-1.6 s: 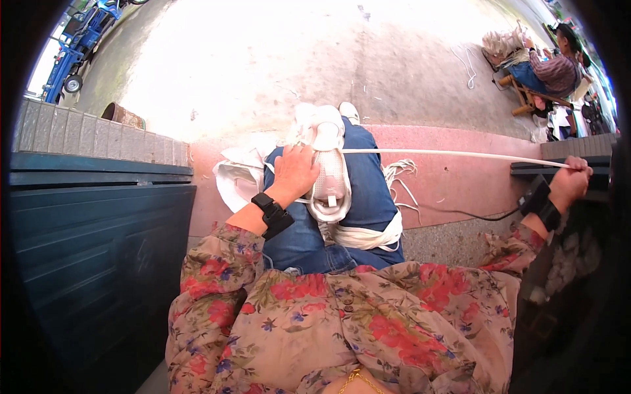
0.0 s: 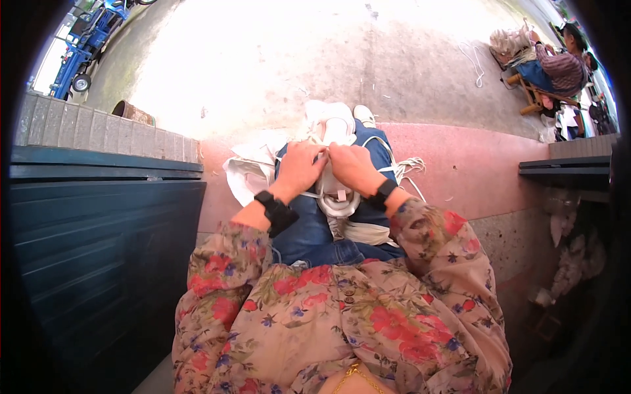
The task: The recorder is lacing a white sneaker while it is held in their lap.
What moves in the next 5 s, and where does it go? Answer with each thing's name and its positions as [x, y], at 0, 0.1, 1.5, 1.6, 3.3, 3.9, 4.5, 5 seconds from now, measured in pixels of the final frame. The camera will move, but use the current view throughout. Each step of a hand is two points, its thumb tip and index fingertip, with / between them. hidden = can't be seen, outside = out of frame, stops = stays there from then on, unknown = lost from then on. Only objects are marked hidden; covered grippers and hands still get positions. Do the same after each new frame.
white shoelace: [328, 148] [336, 153] [348, 127] [351, 122] [352, 118] [354, 119] [360, 123] [393, 135]
left hand: [323, 159]/[323, 153] [327, 170]/[330, 159] [314, 140]/[319, 138] [315, 140]/[317, 138] [319, 140]/[318, 137] [315, 124]/[318, 114] [348, 137]/[353, 127] [134, 59]/[141, 56]
right hand: [334, 159]/[336, 156] [342, 173]/[346, 172] [379, 80]/[363, 83] [397, 58]/[379, 58] unknown

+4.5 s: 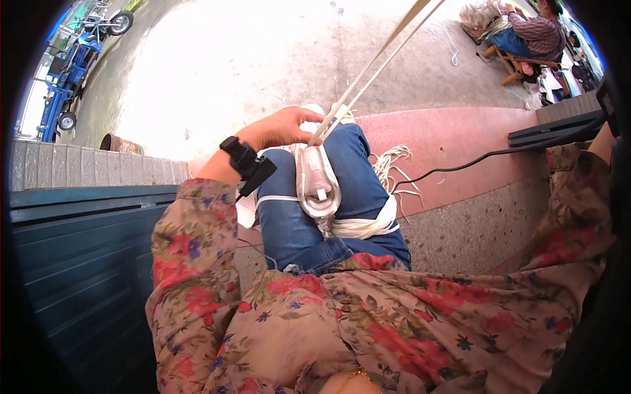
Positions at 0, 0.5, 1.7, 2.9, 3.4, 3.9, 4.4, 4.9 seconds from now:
white shoelace: [330, 120] [353, 126] [307, 153] [312, 151] [311, 152] [329, 145] [313, 144] [343, 143]
left hand: [320, 136]/[325, 125] [108, 95]/[114, 91] [292, 158]/[290, 159] [300, 164]/[295, 160] [293, 172]/[293, 173] [315, 151]/[315, 147] [312, 129]/[309, 130] [298, 139]/[298, 139]

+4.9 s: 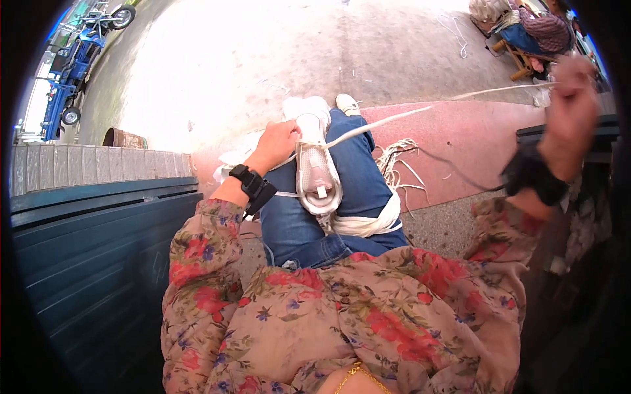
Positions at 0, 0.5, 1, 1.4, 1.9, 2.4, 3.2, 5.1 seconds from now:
white shoelace: [340, 139] [325, 141] [322, 156] [334, 161] [307, 150] [292, 153] [294, 153] [308, 154]
left hand: [294, 136]/[295, 135] [310, 147]/[317, 144] [313, 142]/[304, 143] [299, 130]/[298, 129] [289, 149]/[290, 142] [275, 153]/[274, 148] [262, 144]/[259, 144] [214, 84]/[221, 96]

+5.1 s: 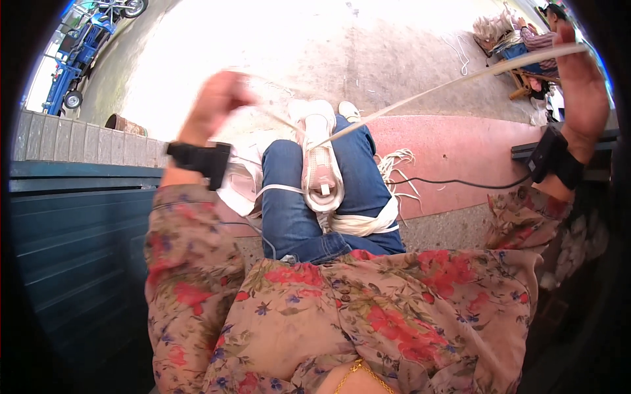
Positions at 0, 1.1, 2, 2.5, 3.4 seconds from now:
white shoelace: [325, 141] [325, 152] [318, 151] stops
left hand: [236, 72]/[241, 83] [310, 145]/[304, 149] [295, 163]/[296, 165] [296, 159]/[295, 162] [308, 167]/[300, 166]

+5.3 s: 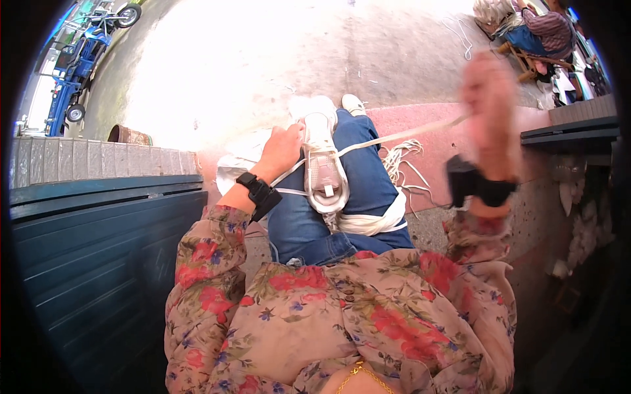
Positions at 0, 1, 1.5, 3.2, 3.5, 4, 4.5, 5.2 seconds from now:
white shoelace: [337, 153] [309, 152] [331, 152] [328, 152] [324, 153] [327, 154] [344, 154] [325, 154]
left hand: [302, 139]/[303, 125] [292, 149]/[296, 138] [312, 150]/[316, 150] [313, 165]/[309, 166] [320, 163]/[316, 164] [329, 157]/[329, 161] [339, 163]/[333, 155] [327, 172]/[319, 174]
right hand: [480, 65]/[476, 77] [327, 148]/[335, 155] unknown

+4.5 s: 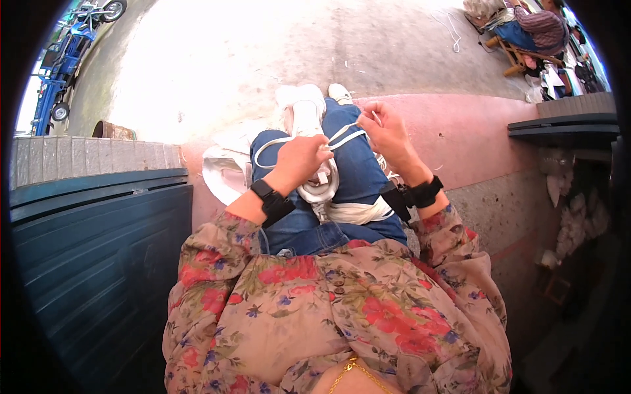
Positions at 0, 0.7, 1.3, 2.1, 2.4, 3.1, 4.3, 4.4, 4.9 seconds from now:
white shoelace: [331, 143] [311, 144] [303, 151] [307, 147] [307, 150] [312, 151] [307, 145] [310, 144] [309, 150]
left hand: [326, 152]/[320, 145] [314, 162]/[305, 164] [294, 157]/[295, 142] [230, 147]/[231, 137] [135, 188]/[136, 186] [242, 165]/[247, 158] [298, 157]/[294, 156] [302, 153]/[297, 157] [165, 88]/[176, 92]
right hand: [358, 118]/[361, 116] [325, 148]/[324, 148] [312, 154]/[306, 143] [347, 135]/[340, 133] [464, 151]/[460, 150] [410, 145]/[405, 138] [319, 144]/[326, 145] [326, 139]/[330, 141] [377, 139]/[372, 142]

